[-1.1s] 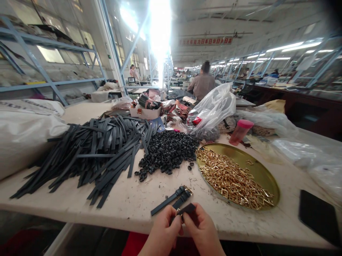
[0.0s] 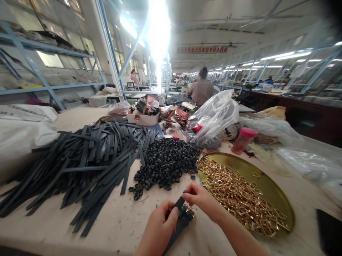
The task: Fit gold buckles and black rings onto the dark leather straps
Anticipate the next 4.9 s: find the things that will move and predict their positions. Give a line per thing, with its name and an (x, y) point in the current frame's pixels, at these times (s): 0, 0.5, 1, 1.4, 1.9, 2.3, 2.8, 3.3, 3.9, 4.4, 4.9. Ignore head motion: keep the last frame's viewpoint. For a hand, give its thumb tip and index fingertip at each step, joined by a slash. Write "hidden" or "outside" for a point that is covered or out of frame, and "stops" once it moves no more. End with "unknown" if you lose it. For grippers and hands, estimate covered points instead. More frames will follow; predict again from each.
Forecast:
dark leather strap: (176, 207) (177, 237) (177, 252) (180, 242) (176, 241) (182, 255) outside outside outside outside outside
gold buckle: hidden hidden hidden (176, 237) (183, 242) (189, 246) outside outside outside hidden hidden
small black ring: (185, 193) (191, 230) hidden hidden hidden hidden hidden hidden hidden hidden hidden
left hand: (178, 208)/(180, 215) (181, 238)/(183, 248) (185, 253)/outside (179, 242)/(178, 233) (180, 239)/(177, 227) (183, 249)/(177, 251) outside outside outside outside outside
right hand: (184, 195)/(187, 198) (189, 228)/(195, 231) (188, 243)/(185, 243) (201, 235)/(183, 239) (184, 239)/(176, 236) outside/(189, 253) outside/(184, 249) outside outside outside outside

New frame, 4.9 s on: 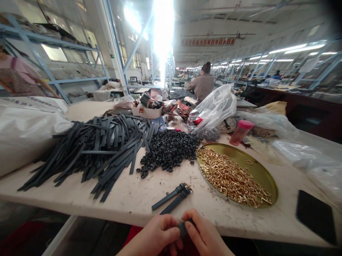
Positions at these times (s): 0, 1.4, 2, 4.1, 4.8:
dark leather strap: (183, 230) (174, 196) hidden hidden hidden
dark leather strap: (133, 160) (134, 160) (173, 205) hidden (179, 188)
left hand: (181, 235)/(183, 237) (135, 154)/(134, 156) (177, 203)/(178, 204) unknown
right hand: (186, 224)/(182, 225) (174, 184)/(173, 176) (181, 178)/(180, 183) (201, 164)/(203, 161) (205, 167)/(204, 170)

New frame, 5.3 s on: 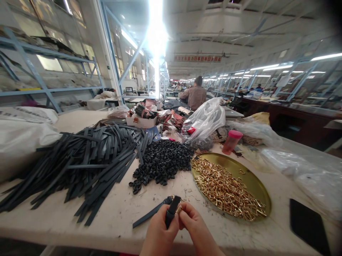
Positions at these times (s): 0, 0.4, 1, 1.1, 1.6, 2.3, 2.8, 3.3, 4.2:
dark leather strap: (172, 210) (170, 213) (176, 226) (175, 226) (179, 221) (170, 205) (167, 197) (170, 205) (173, 215)
gold buckle: (179, 207) (179, 212) (180, 218) (178, 218) (174, 228) hidden hidden hidden (170, 214)
small black ring: hidden hidden hidden hidden hidden hidden (179, 184) (176, 198) hidden
left hand: (177, 213)/(177, 217) (179, 218)/(179, 221) (176, 231)/(180, 238) (177, 230)/(179, 238) (176, 229)/(176, 240) (172, 204)/(172, 208) (169, 195)/(168, 203) (170, 205)/(171, 211) (168, 219)/(170, 214)
right hand: (177, 210)/(176, 214) (178, 223)/(177, 218) (181, 216)/(179, 217) (180, 217)/(179, 220) (182, 220)/(179, 230) (181, 179)/(180, 188) (182, 184)/(179, 185) (176, 194)/(180, 201) (181, 202)/(172, 214)

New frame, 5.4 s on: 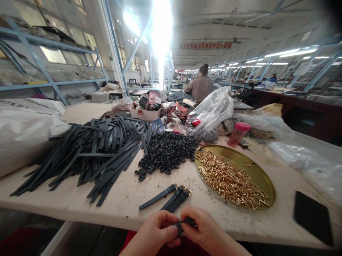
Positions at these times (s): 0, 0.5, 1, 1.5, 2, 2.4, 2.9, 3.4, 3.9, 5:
dark leather strap: (180, 228) (178, 227) (170, 202) (177, 201) stops
dark leather strap: hidden hidden hidden (126, 156) (146, 176) (160, 178) (152, 199) (167, 206) (173, 204) (174, 212)
small black ring: hidden hidden hidden hidden hidden hidden hidden (181, 168) (187, 178) (183, 202)
left hand: (182, 229)/(179, 225) (176, 228)/(175, 224) (136, 163)/(137, 164) (125, 160)/(122, 161) (149, 165)/(146, 174) (160, 174)/(161, 173) (161, 188)/(158, 194) (167, 209)/(164, 194) (173, 205)/(173, 194) (176, 211)/(173, 217)
right hand: (185, 226)/(182, 227) (181, 225)/(179, 228) (167, 188)/(166, 189) (180, 173)/(177, 171) (187, 143)/(188, 140) (179, 152)/(180, 150) (188, 168)/(187, 169) (181, 171)/(179, 171) (187, 177)/(187, 176) (186, 205)/(185, 198)

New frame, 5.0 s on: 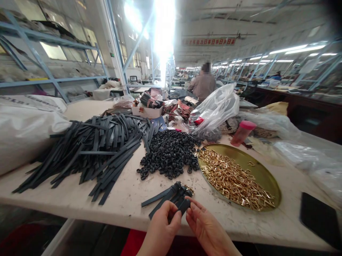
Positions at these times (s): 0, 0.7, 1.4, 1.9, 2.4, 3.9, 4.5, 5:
dark leather strap: (178, 213) (183, 218) (184, 212) hidden hidden (185, 206) (182, 213) (179, 193)
gold buckle: hidden hidden hidden hidden (196, 167) (181, 210) (177, 211) hidden
small black ring: (188, 202) (190, 210) hidden hidden hidden hidden hidden hidden
left hand: (180, 211)/(177, 218) (185, 216)/(183, 219) (183, 217)/(185, 225) unknown
right hand: (191, 206)/(190, 199) (192, 205)/(192, 212) (188, 202)/(193, 206) (194, 179)/(193, 182) (197, 169)/(194, 172) (186, 209)/(184, 215) (188, 200)/(185, 210) (191, 172)/(189, 172)

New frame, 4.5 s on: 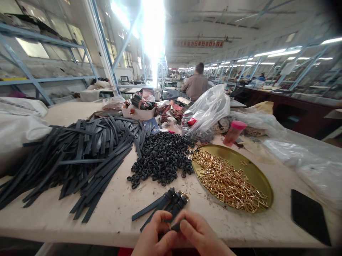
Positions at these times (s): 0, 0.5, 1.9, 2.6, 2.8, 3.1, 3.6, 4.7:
dark leather strap: (176, 228) (173, 203) (171, 219) (176, 232) (177, 242) (178, 247) outside outside
gold buckle: (170, 226) hidden hidden (175, 226) (184, 234) (195, 235) outside outside
small black ring: (184, 175) (184, 175) (176, 215) hidden hidden hidden hidden hidden
left hand: (178, 228)/(174, 228) (173, 205)/(173, 210) (174, 221)/(175, 228) (176, 231)/(172, 222) (176, 242)/(172, 240) outside/(180, 249) outside outside
right hand: (181, 213)/(179, 224) (185, 177)/(183, 177) (178, 216)/(178, 212) (182, 231)/(176, 229) (183, 244)/(184, 245) (184, 232)/(187, 234) outside outside

